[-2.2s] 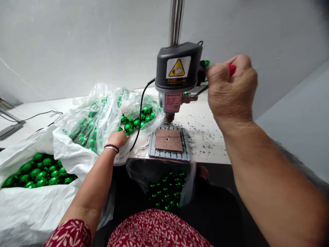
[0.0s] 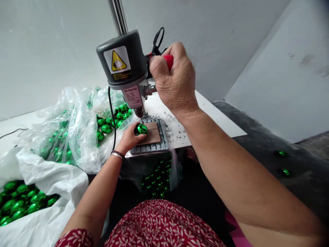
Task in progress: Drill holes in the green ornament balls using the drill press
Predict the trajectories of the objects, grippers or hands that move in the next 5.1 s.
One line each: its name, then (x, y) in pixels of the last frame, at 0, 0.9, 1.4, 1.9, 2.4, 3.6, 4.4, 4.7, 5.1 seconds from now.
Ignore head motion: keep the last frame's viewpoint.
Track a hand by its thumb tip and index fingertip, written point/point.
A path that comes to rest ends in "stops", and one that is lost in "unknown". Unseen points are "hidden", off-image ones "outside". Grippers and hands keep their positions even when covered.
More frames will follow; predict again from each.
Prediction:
drill press lever with red knob: (167, 62) (170, 64) (173, 84) (172, 96) (171, 105) (170, 62) (169, 65) stops
green ornament ball: hidden hidden hidden hidden hidden hidden (127, 135) (134, 130) (140, 129)
right hand: (149, 54)/(166, 64) (152, 56)/(164, 69) (159, 77)/(167, 85) (161, 90)/(164, 95) (161, 102)/(164, 106) (155, 61)/(161, 66) (153, 58)/(161, 70) (154, 57)/(161, 69) (152, 55)/(160, 66)

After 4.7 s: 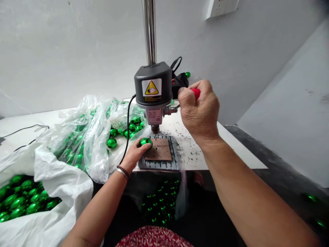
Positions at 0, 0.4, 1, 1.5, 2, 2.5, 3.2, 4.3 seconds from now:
drill press lever with red knob: (194, 94) (193, 93) (193, 86) (198, 92) (198, 113) (196, 123) (196, 85) (198, 86)
green ornament ball: (146, 143) (152, 143) (156, 145) (157, 145) (157, 146) (158, 146) (153, 148) hidden
green ornament ball: (112, 143) (112, 143) (112, 143) (112, 143) (112, 143) (112, 143) (112, 143) (123, 135)
left hand: (150, 144)/(149, 141) (157, 144)/(154, 141) (161, 149)/(156, 139) (161, 150)/(155, 140) (161, 150)/(155, 140) (161, 151)/(155, 140) (159, 153)/(155, 145) (120, 134)/(122, 135)
right hand: (182, 86)/(186, 96) (180, 84)/(186, 93) (179, 80)/(189, 90) (183, 86)/(189, 96) (184, 106)/(189, 111) (185, 115)/(187, 118) (182, 82)/(189, 90) (182, 83)/(190, 90)

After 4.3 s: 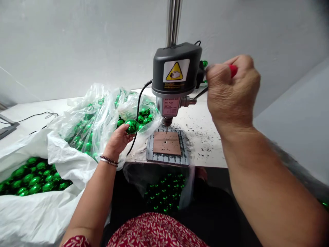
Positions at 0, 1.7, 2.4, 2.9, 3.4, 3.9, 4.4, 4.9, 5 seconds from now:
drill press lever with red knob: (231, 71) (226, 58) (230, 76) (226, 107) (219, 120) (210, 130) (228, 69) (228, 71) (227, 71)
green ornament ball: (132, 126) (165, 137) (166, 138) (167, 138) (167, 139) (166, 139) (165, 150) hidden hidden
left hand: (129, 125)/(131, 126) (169, 143)/(163, 132) (170, 144)/(163, 132) (170, 145)/(163, 132) (170, 144)/(164, 133) (170, 145)/(164, 133) (171, 160)/(167, 145) (113, 136)/(112, 127) (109, 138)/(97, 126)
right hand: (210, 66)/(219, 76) (210, 50)/(223, 65) (209, 70)/(227, 78) (213, 100)/(216, 105) (208, 112)/(208, 115) (202, 124)/(202, 124) (209, 64)/(215, 74) (213, 65)/(211, 77) (211, 69)/(212, 77)

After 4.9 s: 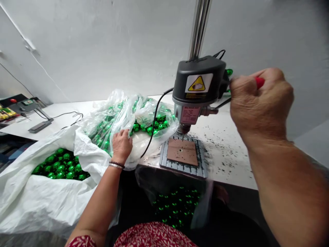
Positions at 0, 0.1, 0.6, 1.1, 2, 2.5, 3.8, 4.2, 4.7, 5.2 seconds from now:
drill press lever with red knob: (258, 83) (256, 84) (257, 84) (257, 89) (263, 90) (260, 92) (252, 74) (253, 74) (263, 91) (257, 116)
left hand: (130, 137)/(129, 129) (126, 139)/(116, 127) (117, 106)/(114, 99) (115, 139)/(106, 128) (133, 138)/(134, 139) unknown
right hand: (241, 78)/(237, 88) (238, 81)/(239, 89) (232, 78)/(241, 88) (235, 85)/(243, 93) (240, 85)/(240, 93) (238, 81)/(241, 93) (238, 68)/(246, 80) (233, 67)/(249, 80) (238, 86)/(251, 96) (240, 110)/(240, 115)

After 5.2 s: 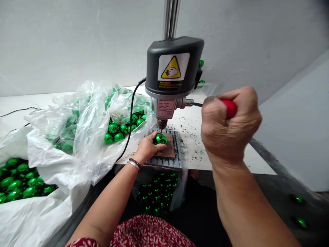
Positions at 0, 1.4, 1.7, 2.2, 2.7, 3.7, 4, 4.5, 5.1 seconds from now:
drill press lever with red knob: (228, 108) (234, 70) (234, 72) (234, 72) (232, 72) (233, 74) (232, 74) (231, 93) (225, 115)
green ornament ball: (160, 140) (162, 170) hidden hidden hidden hidden hidden hidden hidden
green ornament ball: (119, 137) (119, 137) (123, 137) (134, 138) (153, 139) (158, 138) (160, 139) stops
left hand: (165, 146)/(159, 132) (152, 157)/(151, 143) (122, 137)/(119, 134) (131, 136)/(134, 129) (158, 142)/(155, 134) (161, 144)/(160, 136) (163, 146)/(162, 136) stops
right hand: (213, 102)/(212, 107) (218, 63)/(219, 75) (216, 64)/(216, 76) (219, 61)/(212, 75) (210, 64)/(223, 75) (209, 62)/(228, 75) (207, 66)/(227, 76) (209, 82)/(220, 90) (211, 107)/(213, 111)

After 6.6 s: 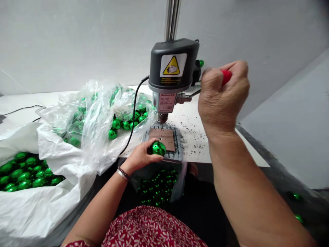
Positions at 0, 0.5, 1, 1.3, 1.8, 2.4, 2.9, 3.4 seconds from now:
drill press lever with red knob: (225, 76) (224, 78) (224, 80) stops
green ornament ball: (158, 149) (154, 164) (152, 165) (161, 181) hidden hidden hidden hidden
green ornament ball: hidden hidden hidden hidden hidden (132, 139) (149, 137) (154, 145)
left hand: (162, 158)/(160, 141) (158, 175)/(156, 153) (150, 159)/(154, 166) (156, 170)/(151, 159) (116, 135)/(113, 131) (127, 134)/(132, 130) (152, 139)/(149, 131) (158, 156)/(153, 129)
right hand: (212, 61)/(215, 80) (212, 60)/(216, 80) (210, 65)/(216, 82) (211, 70)/(211, 84) (208, 69)/(208, 84) (211, 72)/(214, 84) (207, 70)/(213, 83) (209, 69)/(211, 83)

